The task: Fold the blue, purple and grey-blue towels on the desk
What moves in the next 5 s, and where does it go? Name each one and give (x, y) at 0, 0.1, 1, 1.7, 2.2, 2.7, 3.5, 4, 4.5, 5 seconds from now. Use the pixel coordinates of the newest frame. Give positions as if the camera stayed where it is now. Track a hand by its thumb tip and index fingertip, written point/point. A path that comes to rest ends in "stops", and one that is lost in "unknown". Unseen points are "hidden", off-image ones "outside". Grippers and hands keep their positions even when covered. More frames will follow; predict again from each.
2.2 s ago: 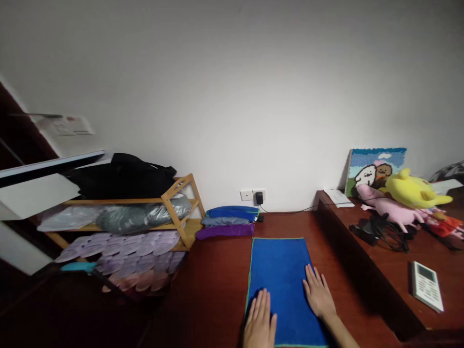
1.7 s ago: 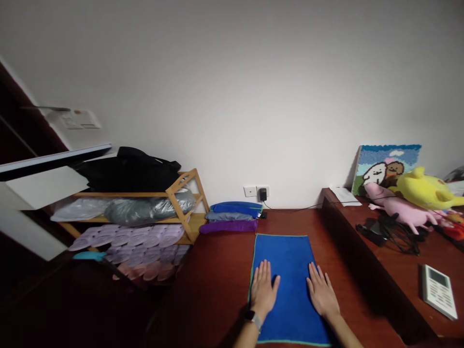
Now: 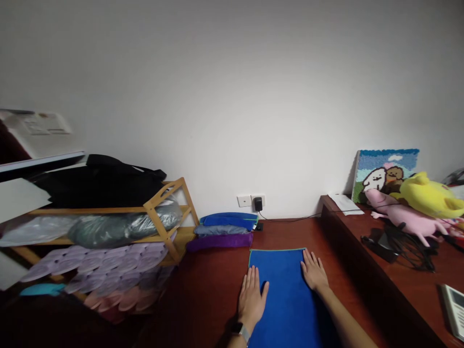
blue towel with green trim: (284, 298) (284, 298) (284, 298) (307, 279) (310, 264) (313, 250) stops
purple towel: (220, 242) (220, 242) (220, 242) (220, 242) (220, 242) (220, 242) (217, 267) (223, 333) outside outside
left hand: (266, 283)/(257, 268) (266, 282)/(257, 267) (202, 288)/(203, 277) (196, 291)/(194, 279) unknown
right hand: (302, 262)/(304, 251) (301, 262)/(304, 251) (302, 263)/(303, 252) (287, 269)/(294, 256) unknown

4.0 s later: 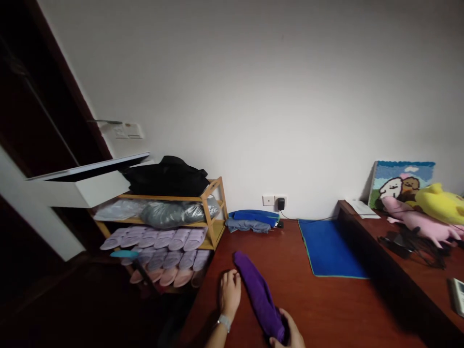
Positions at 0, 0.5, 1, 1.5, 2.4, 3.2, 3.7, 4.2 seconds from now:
purple towel: (260, 299) (258, 311) (275, 341) outside outside (289, 284) (290, 304) (286, 301)
left hand: (238, 274)/(240, 272) (277, 335)/(265, 328) outside/(274, 346) (290, 342)/(282, 322) unknown
right hand: (274, 339)/(278, 309) outside outside outside outside (374, 323)/(381, 335) (389, 347)/outside (381, 316)/(388, 324)

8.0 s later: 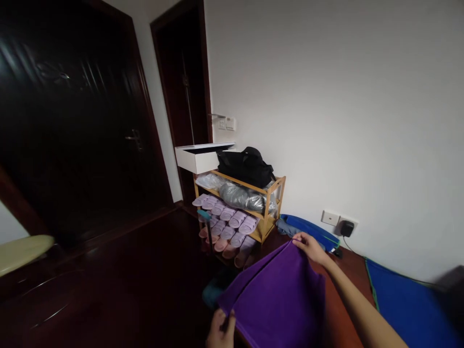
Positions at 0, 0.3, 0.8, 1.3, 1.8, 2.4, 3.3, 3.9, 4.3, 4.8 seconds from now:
purple towel: (276, 300) (290, 271) (336, 341) (303, 319) (301, 311) stops
right hand: (293, 240)/(293, 240) (378, 263)/(361, 252) outside (360, 325)/(354, 313) outside/(342, 336) outside (343, 303)/(350, 293) (341, 299)/(348, 289) (340, 296)/(349, 287) (340, 295)/(348, 286)

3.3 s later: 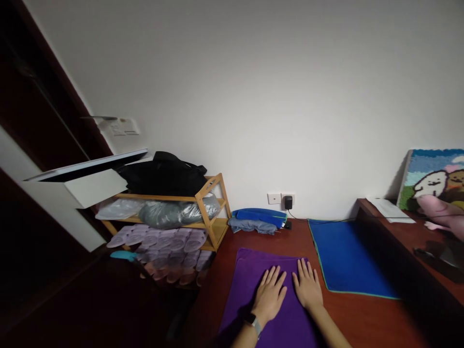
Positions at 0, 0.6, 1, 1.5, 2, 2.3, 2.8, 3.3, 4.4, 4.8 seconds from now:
left hand: (285, 288)/(286, 271) (249, 265)/(247, 254) (256, 259)/(257, 251) (252, 262)/(252, 252) (247, 278)/(251, 266) (244, 288)/(245, 272) (246, 318)/(249, 299) (259, 326)/(259, 301) (256, 260)/(254, 249) (253, 257)/(252, 247)
right hand: (294, 274)/(299, 261) (293, 271)/(298, 258) (293, 268)/(298, 255) (292, 268)/(298, 255) (287, 269)/(292, 255) (271, 312)/(278, 291) (283, 299)/(288, 281) (293, 278)/(298, 264) (292, 268)/(298, 256) (291, 268)/(298, 256)

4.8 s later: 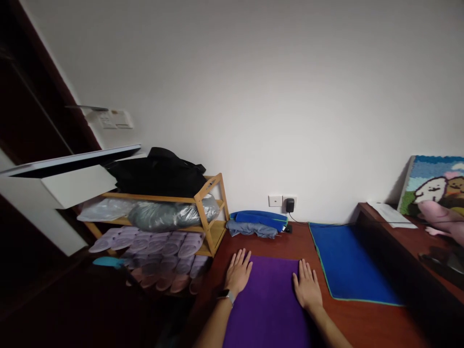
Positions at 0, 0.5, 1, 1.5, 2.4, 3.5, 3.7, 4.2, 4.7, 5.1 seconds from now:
left hand: (253, 263)/(252, 252) (286, 276)/(285, 262) (252, 266)/(248, 253) (296, 273)/(295, 260) (285, 296)/(285, 277) (301, 332)/(299, 306) (270, 331)/(266, 305) (234, 330)/(231, 306) outside/(297, 332) outside/(221, 325)
right hand: (294, 274)/(301, 261) (296, 274)/(301, 261) (296, 272)/(301, 259) (297, 275)/(298, 261) (299, 298)/(302, 281) (304, 328)/(306, 304) (303, 326)/(306, 302) outside/(308, 323) outside/(305, 334) outside/(309, 331)

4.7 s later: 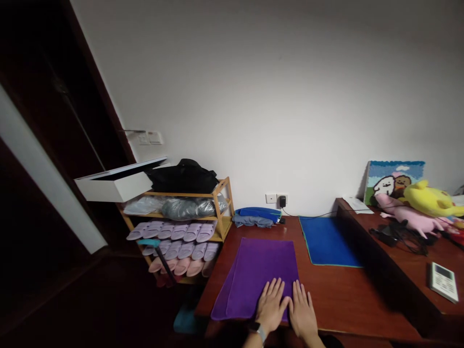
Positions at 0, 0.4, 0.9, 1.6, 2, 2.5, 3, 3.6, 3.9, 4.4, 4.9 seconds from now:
left hand: (285, 296)/(285, 280) (235, 296)/(233, 281) (236, 293)/(233, 279) (252, 279)/(247, 267) (242, 281)/(237, 268) (269, 280)/(268, 267) (253, 279)/(250, 267) (250, 281)/(247, 268) (248, 280)/(246, 268) (269, 268)/(268, 257) (245, 267)/(241, 257)
right hand: (291, 301)/(292, 285) (290, 299)/(294, 284) (287, 277)/(292, 265) (288, 277)/(292, 265) (288, 286)/(292, 274) (288, 296)/(291, 282) (289, 298)/(292, 284) (287, 270)/(292, 259) (287, 269)/(291, 258) (287, 268)/(290, 258) (285, 264)/(290, 256)

